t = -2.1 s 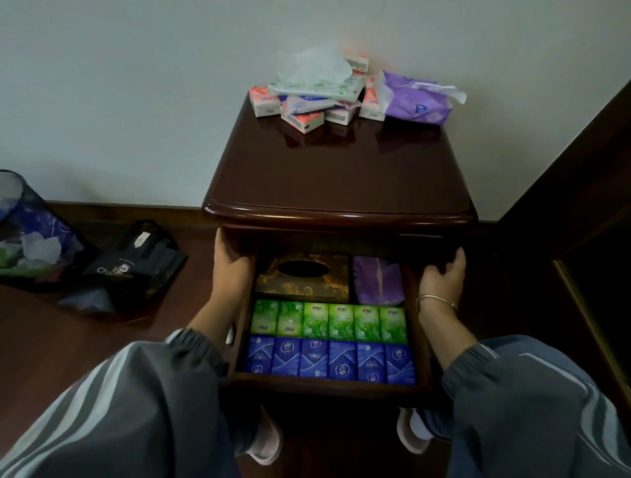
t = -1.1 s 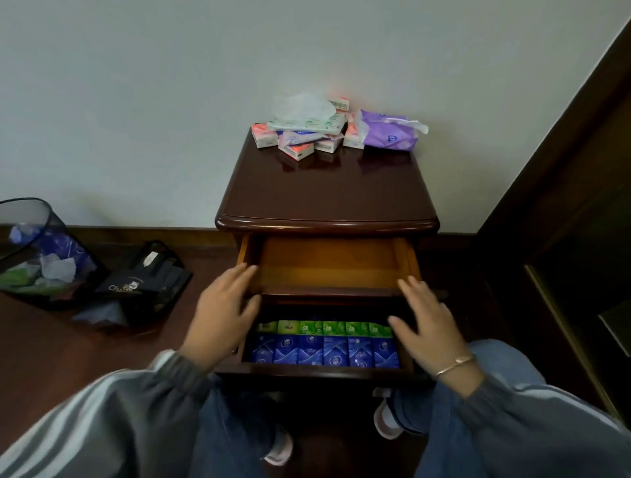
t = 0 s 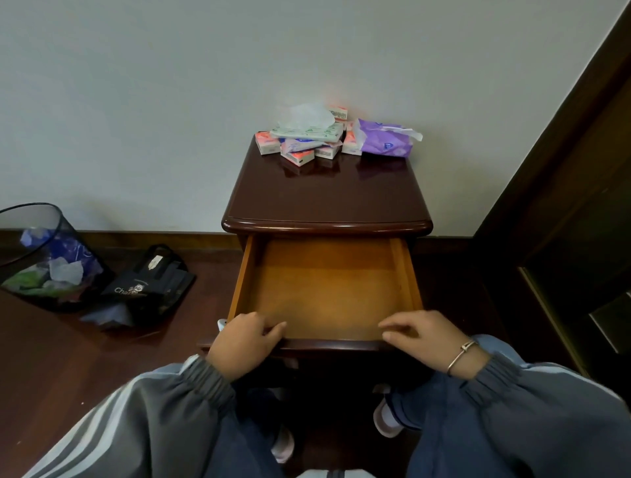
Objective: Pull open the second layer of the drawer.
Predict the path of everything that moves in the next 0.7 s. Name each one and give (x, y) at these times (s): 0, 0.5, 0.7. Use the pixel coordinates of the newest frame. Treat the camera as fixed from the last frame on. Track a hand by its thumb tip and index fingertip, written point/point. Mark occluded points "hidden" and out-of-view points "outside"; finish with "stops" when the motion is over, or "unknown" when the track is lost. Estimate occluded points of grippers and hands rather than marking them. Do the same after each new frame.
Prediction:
wooden drawer: (325, 293) (329, 279) (329, 279)
left hand: (286, 320)/(271, 341) (268, 208)/(263, 195) (274, 197)/(266, 178)
right hand: (382, 334)/(375, 324) (358, 199)/(379, 178) (350, 204)/(370, 187)

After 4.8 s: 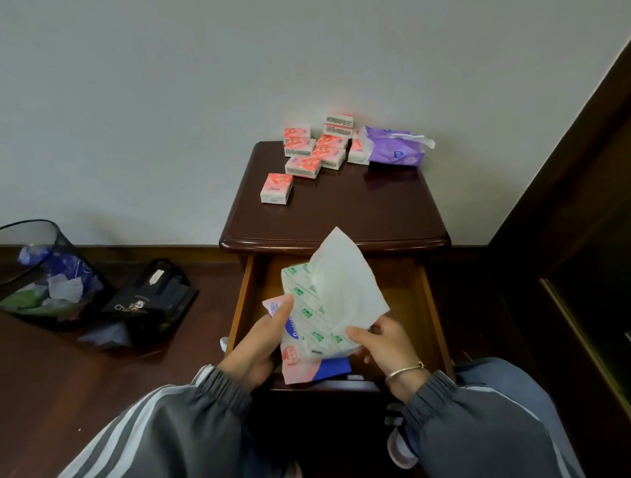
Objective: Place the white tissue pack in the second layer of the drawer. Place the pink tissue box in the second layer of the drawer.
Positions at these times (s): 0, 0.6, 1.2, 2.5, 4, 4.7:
white tissue pack with green print: (325, 306) (364, 310) (331, 316) (280, 322) (282, 317) (282, 317)
pale pink wipes packet: (293, 345) (281, 331) (276, 331) hidden hidden hidden
blue wipes packet: (330, 368) (290, 336) (285, 340) hidden hidden hidden
pink pocket tissue pack: (277, 188) (277, 188) (277, 188) (277, 188) (258, 186) (301, 189)
pink pocket tissue pack: (304, 167) (304, 167) (304, 167) (304, 167) (303, 173) (327, 228)
pink pocket tissue pack: (329, 157) (329, 157) (329, 157) (329, 157) hidden (339, 205)
left hand: (294, 300)/(307, 310) (280, 325)/(279, 283) (271, 313)/(270, 286) (243, 317)/(246, 310) (264, 191)/(255, 181) (308, 205)/(298, 174)
right hand: (348, 331)/(351, 324) (379, 327)/(381, 321) (350, 330)/(352, 324) (279, 340)/(273, 321) (297, 176)/(312, 160) (331, 217)/(330, 201)

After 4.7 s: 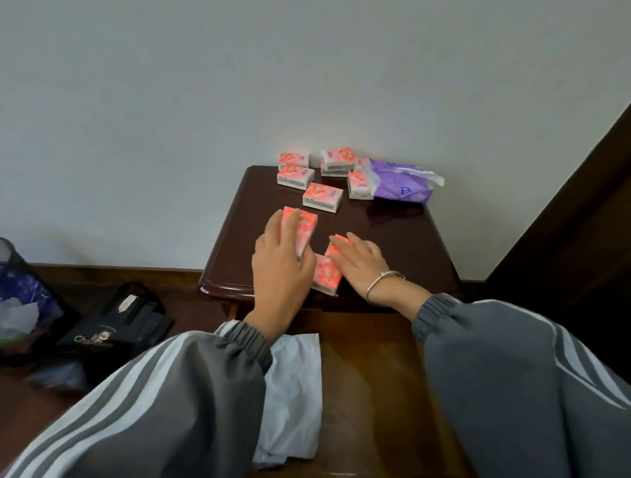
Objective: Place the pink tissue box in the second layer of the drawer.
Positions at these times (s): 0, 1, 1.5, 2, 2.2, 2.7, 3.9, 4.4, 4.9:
pink pocket tissue pack: (299, 229) (266, 232) (265, 237) (296, 344) (291, 345) (295, 347) (366, 365) (315, 357) (306, 356)
pink pocket tissue pack: (326, 274) (272, 256) (273, 260) (302, 375) (296, 372) (301, 373) (374, 414) (390, 381) (395, 363)
pink pocket tissue pack: (340, 246) (315, 195) (356, 241) (392, 391) (394, 389) (399, 420) (401, 431) stops
pink pocket tissue pack: (322, 197) (325, 212) (354, 263) (367, 432) stops
left hand: (307, 249)/(296, 212) (279, 252)/(266, 228) (281, 256)/(270, 229) (318, 359)/(300, 324) (313, 356)/(295, 325) (314, 358)/(295, 328) (354, 359)/(361, 342) (308, 358)/(306, 339) (311, 359)/(298, 346)
right hand: (331, 260)/(329, 240) (310, 212)/(322, 185) (343, 262)/(365, 233) (379, 417)/(400, 375) (373, 409)/(399, 376) (374, 416)/(404, 392) (371, 393)/(362, 387) (391, 394)/(393, 370) (386, 340)/(391, 332)

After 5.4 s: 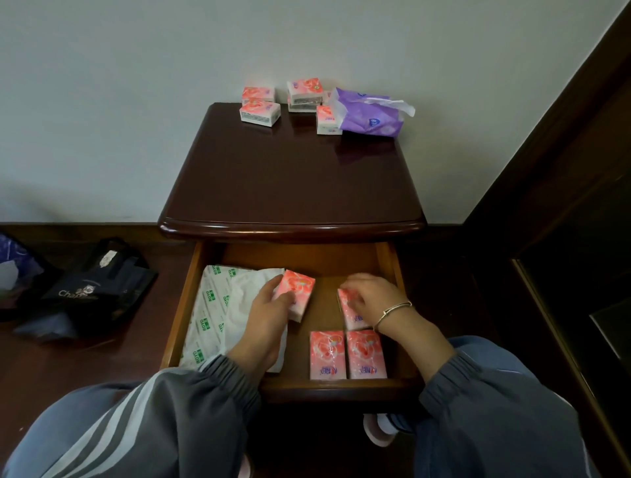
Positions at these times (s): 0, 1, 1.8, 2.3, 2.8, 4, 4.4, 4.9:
pink pocket tissue pack: (294, 294) (327, 291) (320, 304) (340, 301) (342, 303) stops
pink pocket tissue pack: (354, 307) (373, 304) stops
pink pocket tissue pack: (260, 113) (260, 113) (260, 113) (260, 113) (260, 113) (260, 113) (260, 113) (273, 117)
pink pocket tissue pack: (305, 88) (305, 88) (305, 88) (305, 88) (305, 88) (305, 88) (305, 88) (294, 97)
left hand: (289, 292)/(284, 273) (327, 294)/(317, 282) (326, 298)/(308, 287) (355, 312)/(356, 309) (352, 296)/(342, 281) (254, 194)/(268, 184) (258, 118)/(247, 89) (269, 100)/(266, 90)
right hand: (351, 294)/(339, 281) (397, 279)/(394, 264) (397, 282)/(394, 266) (395, 281)/(387, 266) (394, 282)/(391, 264) (384, 218)/(376, 204) (291, 121)/(294, 93) (287, 115)/(291, 90)

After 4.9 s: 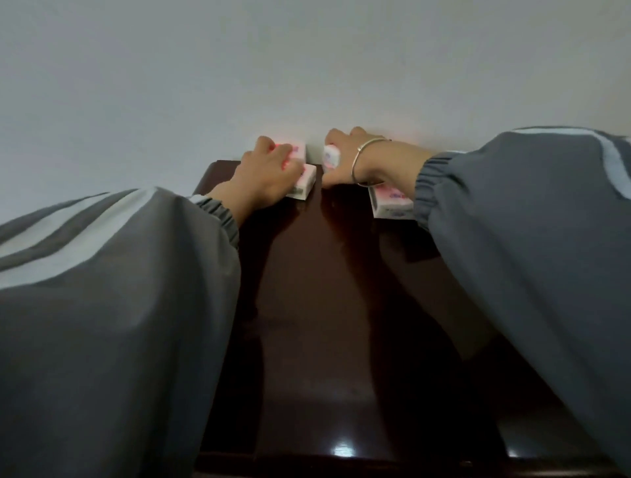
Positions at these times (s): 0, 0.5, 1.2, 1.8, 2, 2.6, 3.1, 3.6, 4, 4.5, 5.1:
pink pocket tissue pack: (300, 181) (292, 236) (284, 368) outside outside outside outside outside outside outside outside
pink pocket tissue pack: (291, 153) (283, 195) (277, 324) outside outside outside outside outside outside outside outside
pink pocket tissue pack: (333, 156) (321, 209) (350, 352) outside outside outside outside outside stops
pink pocket tissue pack: hidden hidden (327, 369) outside outside outside outside stops
left hand: (297, 159)/(292, 145) (288, 211)/(282, 194) (331, 437)/(265, 308) outside outside outside outside outside outside outside outside
right hand: (322, 181)/(328, 146) (321, 235)/(314, 197) (355, 397)/(353, 318) outside outside outside outside outside outside outside outside

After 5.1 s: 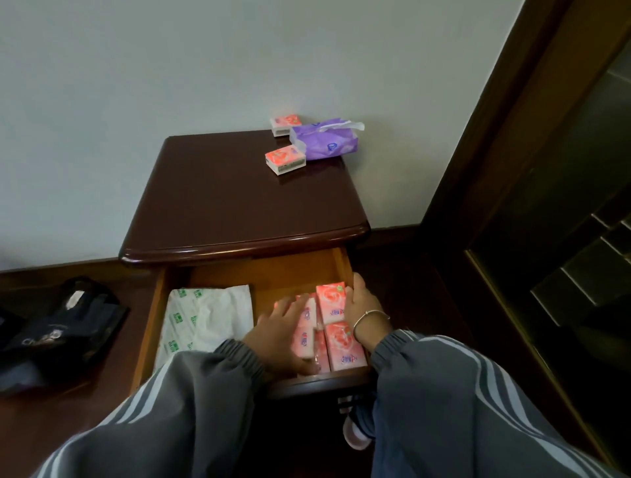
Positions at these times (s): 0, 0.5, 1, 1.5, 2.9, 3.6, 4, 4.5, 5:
pink pocket tissue pack: (301, 340) (298, 334) (292, 339) (298, 351) (313, 349) (313, 349) (313, 349) hidden hidden
pink pocket tissue pack: (304, 311) (294, 303) (293, 303) (293, 303) (291, 303) (308, 304) (311, 312) (311, 312) hidden
left hand: (320, 371)/(307, 290) (299, 345)/(280, 293) (283, 338)/(280, 337) (288, 349)/(289, 325) (289, 292)/(280, 288) (302, 295)/(293, 298) (232, 230)/(243, 215) (253, 138)/(250, 120) (283, 133)/(278, 123)
right hand: (348, 285)/(353, 272) (349, 284)/(353, 274) (349, 286)/(355, 273) (348, 287)/(355, 273) (349, 285)/(353, 276) (349, 283)/(352, 272) (324, 234)/(328, 216) (275, 196)/(273, 160) (282, 201)/(285, 166)

